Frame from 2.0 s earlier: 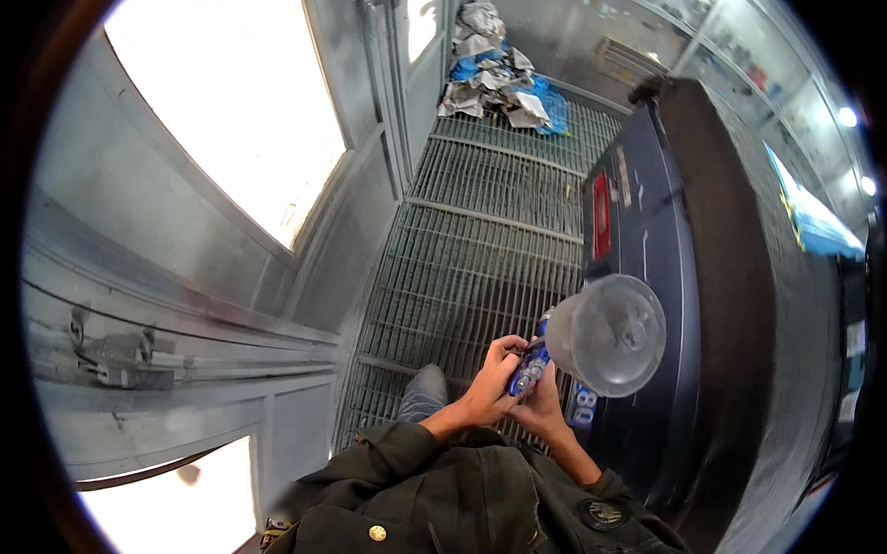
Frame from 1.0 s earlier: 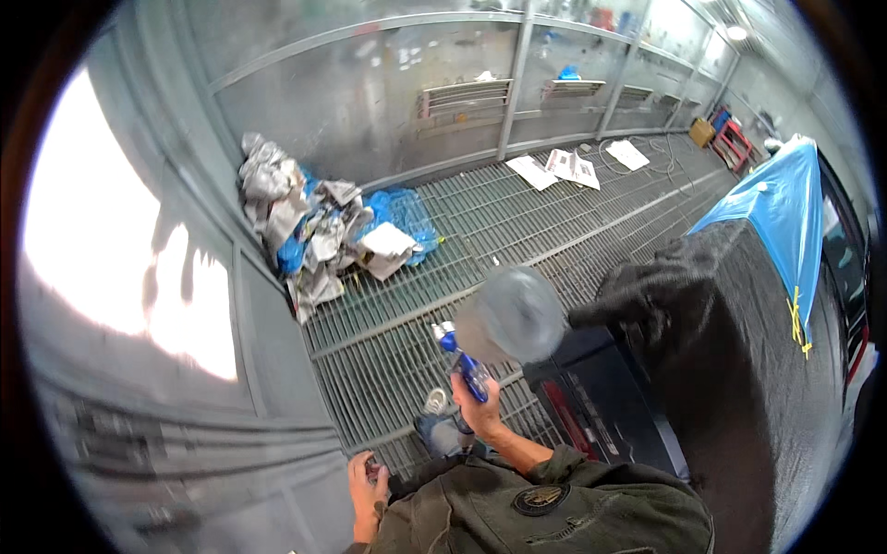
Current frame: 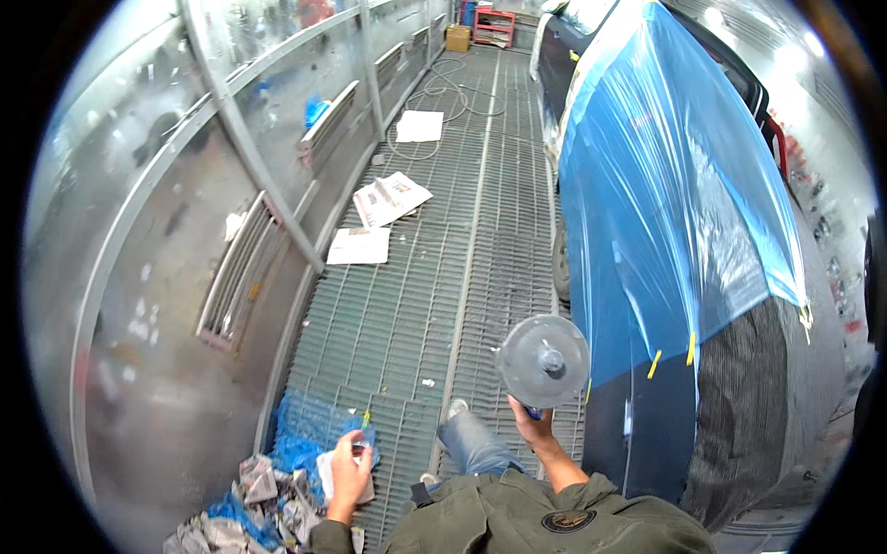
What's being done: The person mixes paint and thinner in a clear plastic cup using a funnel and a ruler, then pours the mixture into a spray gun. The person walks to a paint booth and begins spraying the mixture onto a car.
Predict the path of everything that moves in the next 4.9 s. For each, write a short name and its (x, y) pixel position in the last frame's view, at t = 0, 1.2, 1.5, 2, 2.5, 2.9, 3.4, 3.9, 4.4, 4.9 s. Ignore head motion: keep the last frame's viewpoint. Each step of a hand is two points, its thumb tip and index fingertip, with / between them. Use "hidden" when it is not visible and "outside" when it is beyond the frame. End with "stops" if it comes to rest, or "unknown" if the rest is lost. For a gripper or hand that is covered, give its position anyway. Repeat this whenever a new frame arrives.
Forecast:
blue spray gun with grey cup: (538, 374) (529, 127) (517, 102) (512, 91) (514, 73) (498, 60) (492, 49) (493, 76) (493, 77) (502, 73)
left hand: (370, 450)/(361, 434) (426, 130)/(426, 128) (440, 120)/(439, 119) (442, 95)/(441, 96) (454, 57)/(453, 61) (455, 55)/(454, 56) (452, 67)/(453, 67) (460, 100)/(462, 101) (463, 103)/(463, 104) (471, 95)/(471, 96)
right hand: (510, 397)/(516, 387) (512, 134)/(512, 139) (507, 107)/(509, 109) (503, 94)/(504, 94) (501, 75)/(502, 74) (495, 60)/(499, 59) (492, 48)/(497, 51) (493, 75)/(501, 77) stops

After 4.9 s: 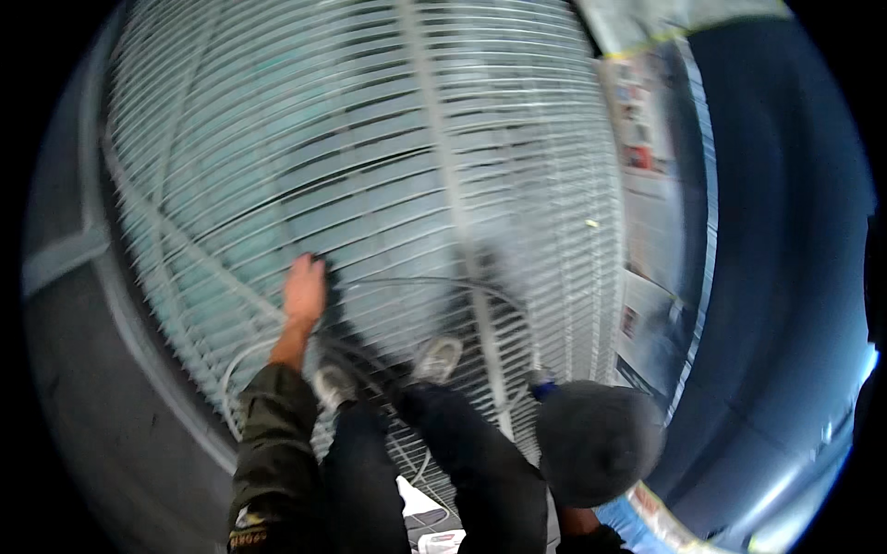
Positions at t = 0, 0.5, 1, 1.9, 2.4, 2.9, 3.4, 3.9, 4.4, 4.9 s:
blue spray gun with grey cup: (582, 432) (505, 426) outside hidden hidden hidden hidden hidden hidden hidden
grey air hose: (416, 281) (441, 305) (197, 412) hidden hidden hidden hidden hidden hidden hidden
left hand: (313, 281)/(310, 271) (280, 343)/(278, 335) (346, 502)/(329, 483) unknown
right hand: (556, 432)/(568, 398) (523, 449)/(520, 423) outside unknown

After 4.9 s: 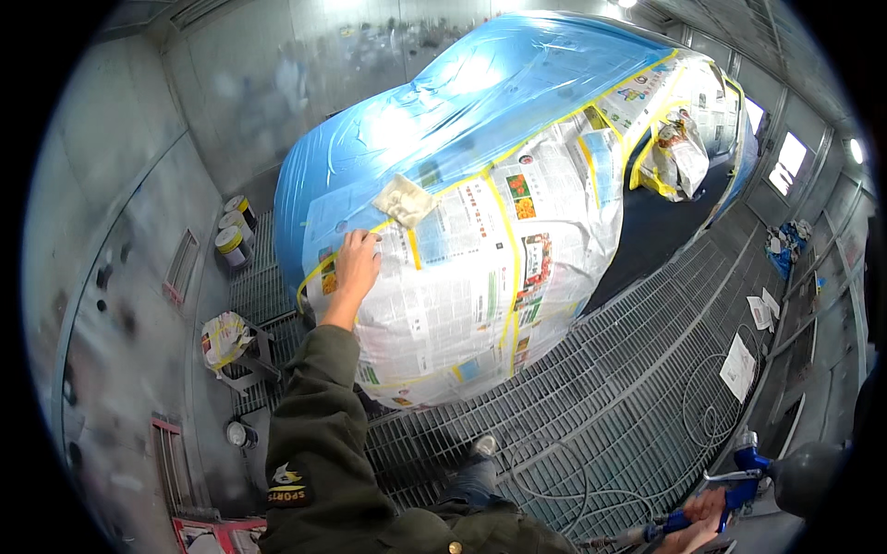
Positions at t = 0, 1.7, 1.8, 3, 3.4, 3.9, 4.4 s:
blue spray gun with grey cup: (748, 482) (820, 351) (819, 345) (820, 268) (820, 259) (815, 248) (816, 249)
grey air hose: (596, 499) (791, 334) (792, 330) (797, 277) (802, 273) (791, 253) (796, 254)
cream wiping cloth: (403, 201) (756, 411) (760, 403) (792, 295) (792, 289) (787, 262) (801, 241)
left hand: (376, 258)/(378, 240) (774, 400)/(772, 399) (777, 393)/(776, 392) (803, 290)/(802, 296) (802, 283)/(802, 290) (797, 260)/(797, 265) (813, 242)/(817, 242)
right hand: (721, 493)/(711, 512) (810, 351)/(813, 347) (810, 346)/(812, 342) (815, 268)/(815, 268) (814, 260)/(815, 259) (807, 248)/(807, 249) (810, 250)/(810, 249)

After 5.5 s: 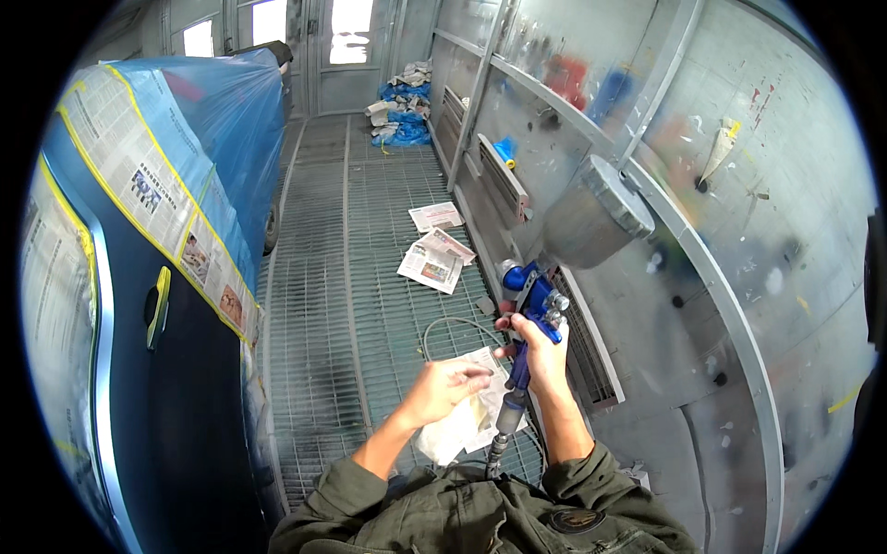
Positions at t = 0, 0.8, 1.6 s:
blue spray gun with grey cup: (543, 284) (518, 292) (522, 292)
cream wiping cloth: (450, 434) (467, 442) (464, 450)
left hand: (483, 382)/(489, 375) (497, 394)/(505, 390) (499, 403)/(508, 390)
right hand: (517, 318)/(516, 297) (495, 322)/(493, 303) (488, 331)/(488, 322)

